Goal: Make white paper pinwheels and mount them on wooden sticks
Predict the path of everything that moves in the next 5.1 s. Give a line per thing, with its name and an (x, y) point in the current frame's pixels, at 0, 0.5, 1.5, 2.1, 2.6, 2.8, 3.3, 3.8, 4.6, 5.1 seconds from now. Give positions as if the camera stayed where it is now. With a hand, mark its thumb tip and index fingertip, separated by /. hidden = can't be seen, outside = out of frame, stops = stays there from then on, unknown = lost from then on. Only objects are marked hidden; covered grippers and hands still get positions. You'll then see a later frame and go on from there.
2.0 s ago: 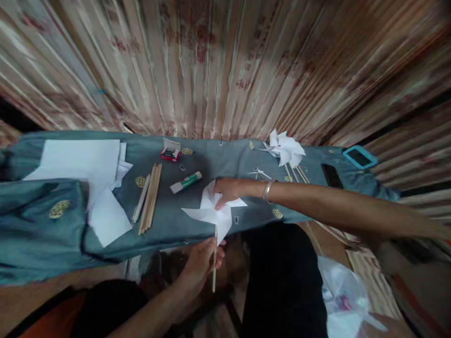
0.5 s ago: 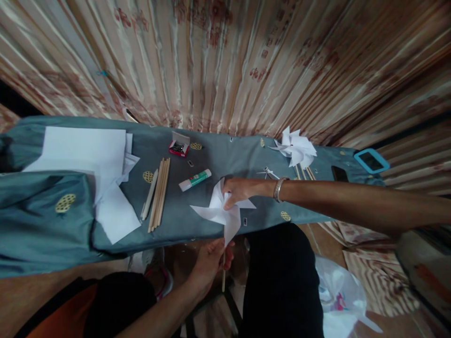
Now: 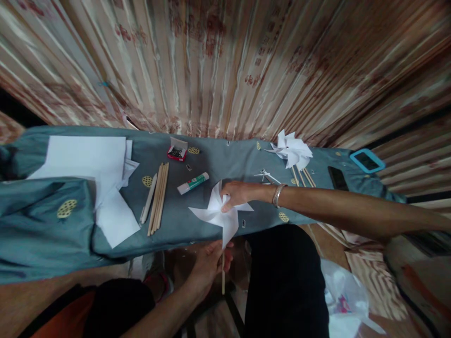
white paper pinwheel on a wooden stick: (222, 210) (224, 191) (249, 157) (253, 152) (242, 147) (247, 147) (250, 148) (244, 143) (240, 143) (247, 144)
left hand: (230, 242)/(232, 248) (228, 225)/(230, 232) (255, 186)/(249, 194) (249, 192)/(242, 188) (235, 181)/(233, 177) (234, 178)/(231, 176) (231, 176)/(231, 173) (230, 173)/(230, 170) (231, 175)/(230, 173) (235, 178)/(235, 176)
right hand: (224, 212)/(225, 206) (243, 171)/(237, 183) (251, 179)/(247, 187) (252, 175)/(249, 176) (275, 162)/(270, 160) (294, 157)/(286, 153) (284, 156)/(277, 152) (265, 162)/(257, 163) (248, 174)/(242, 174) (254, 169)/(252, 177)

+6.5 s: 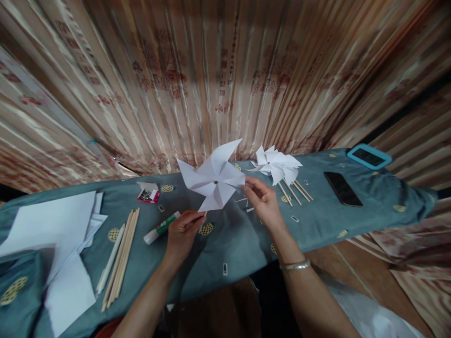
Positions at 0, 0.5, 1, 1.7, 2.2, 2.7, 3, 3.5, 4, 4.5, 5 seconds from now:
white paper pinwheel on a wooden stick: (216, 183) (210, 178) (210, 178) (214, 179) (210, 178) (215, 181) (210, 179) (208, 177) (213, 180) (210, 178) (219, 183)
right hand: (242, 187)/(240, 180) (236, 195)/(234, 198) (218, 210)/(216, 216) (208, 217)/(204, 219) (240, 192)/(238, 206) (249, 186)/(247, 188) (238, 195)/(234, 200) (215, 213)/(213, 224) (208, 217)/(206, 229) (232, 203)/(231, 218) (254, 188)/(252, 184)

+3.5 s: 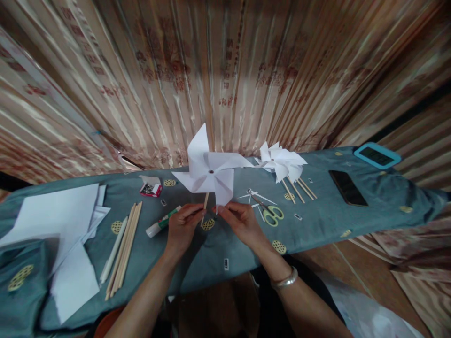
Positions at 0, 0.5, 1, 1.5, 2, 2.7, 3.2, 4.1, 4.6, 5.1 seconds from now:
white paper pinwheel on a wooden stick: (211, 172) (216, 175) (212, 173) (222, 178) (217, 177) (213, 176) (219, 180) (217, 179) (216, 179) (210, 177)
right hand: (218, 208)/(215, 219) (210, 212)/(208, 224) (234, 198)/(234, 214) (257, 184)/(255, 180) (245, 192)/(243, 193) (222, 207)/(223, 215) (213, 210)/(212, 216) (259, 182)/(261, 172) (249, 187)/(247, 187) (234, 199)/(232, 202)

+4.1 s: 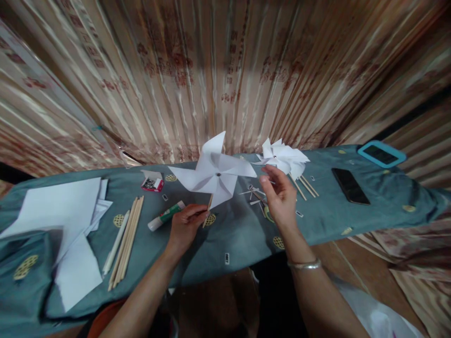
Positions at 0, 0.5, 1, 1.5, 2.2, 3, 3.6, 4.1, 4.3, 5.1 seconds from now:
white paper pinwheel on a wooden stick: (218, 175) (219, 174) (212, 172) (213, 172) (219, 175) (225, 193) (207, 187) (204, 184) (205, 185) (187, 165)
left hand: (209, 213)/(209, 210) (210, 212)/(210, 208) (208, 212)/(208, 208) (208, 211)/(208, 207) (212, 214)/(211, 210) (209, 229)/(210, 226) (199, 224)/(199, 219) (200, 223)/(200, 219) (200, 224)/(201, 219) (206, 216)/(204, 207)
right hand: (262, 178)/(263, 168) (251, 183)/(249, 182) (236, 194)/(234, 197) (220, 205)/(221, 213) (212, 207)/(211, 211) (261, 189)/(253, 185) (235, 207)/(234, 209) (214, 217)/(214, 223) (209, 219)/(209, 223) (203, 226)/(202, 225)

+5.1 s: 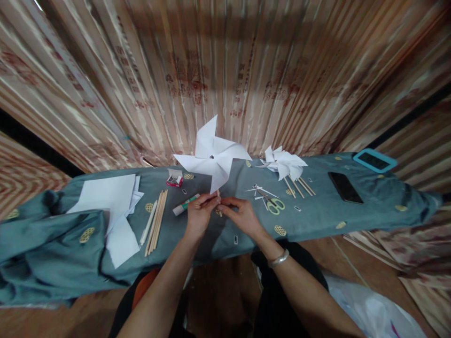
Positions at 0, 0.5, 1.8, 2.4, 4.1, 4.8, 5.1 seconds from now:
white paper pinwheel on a wooden stick: (212, 158) (225, 153) (271, 161) stops
square white paper sheet: hidden hidden hidden hidden (132, 191) (140, 167) (209, 173)
left hand: (221, 198)/(219, 193) (225, 197)/(222, 190) (239, 204)/(239, 199) (220, 228)/(224, 232) unknown
right hand: (218, 207)/(217, 208) (230, 197)/(230, 204) (281, 185)/(288, 188) (183, 261)/(177, 267) (130, 180)/(133, 181) (152, 152)/(153, 154) (225, 171)/(229, 166)

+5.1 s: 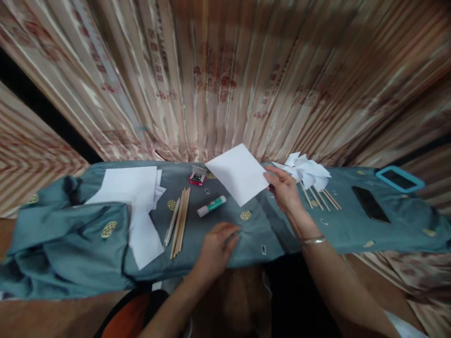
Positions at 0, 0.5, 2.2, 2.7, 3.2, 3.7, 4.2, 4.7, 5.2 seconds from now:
square white paper sheet: (240, 174) (245, 197) (246, 197) (246, 198) (253, 192) (254, 223) (244, 222) stops
left hand: (235, 234)/(242, 230) (235, 228)/(239, 221) (234, 229)/(232, 213) (231, 223)/(235, 206) (254, 214)/(254, 212) (244, 239)/(248, 228) (258, 258)/(265, 236) (259, 264)/(256, 235) (258, 263)/(254, 233)
right hand: (263, 174)/(263, 169) (269, 206)/(267, 195) unknown

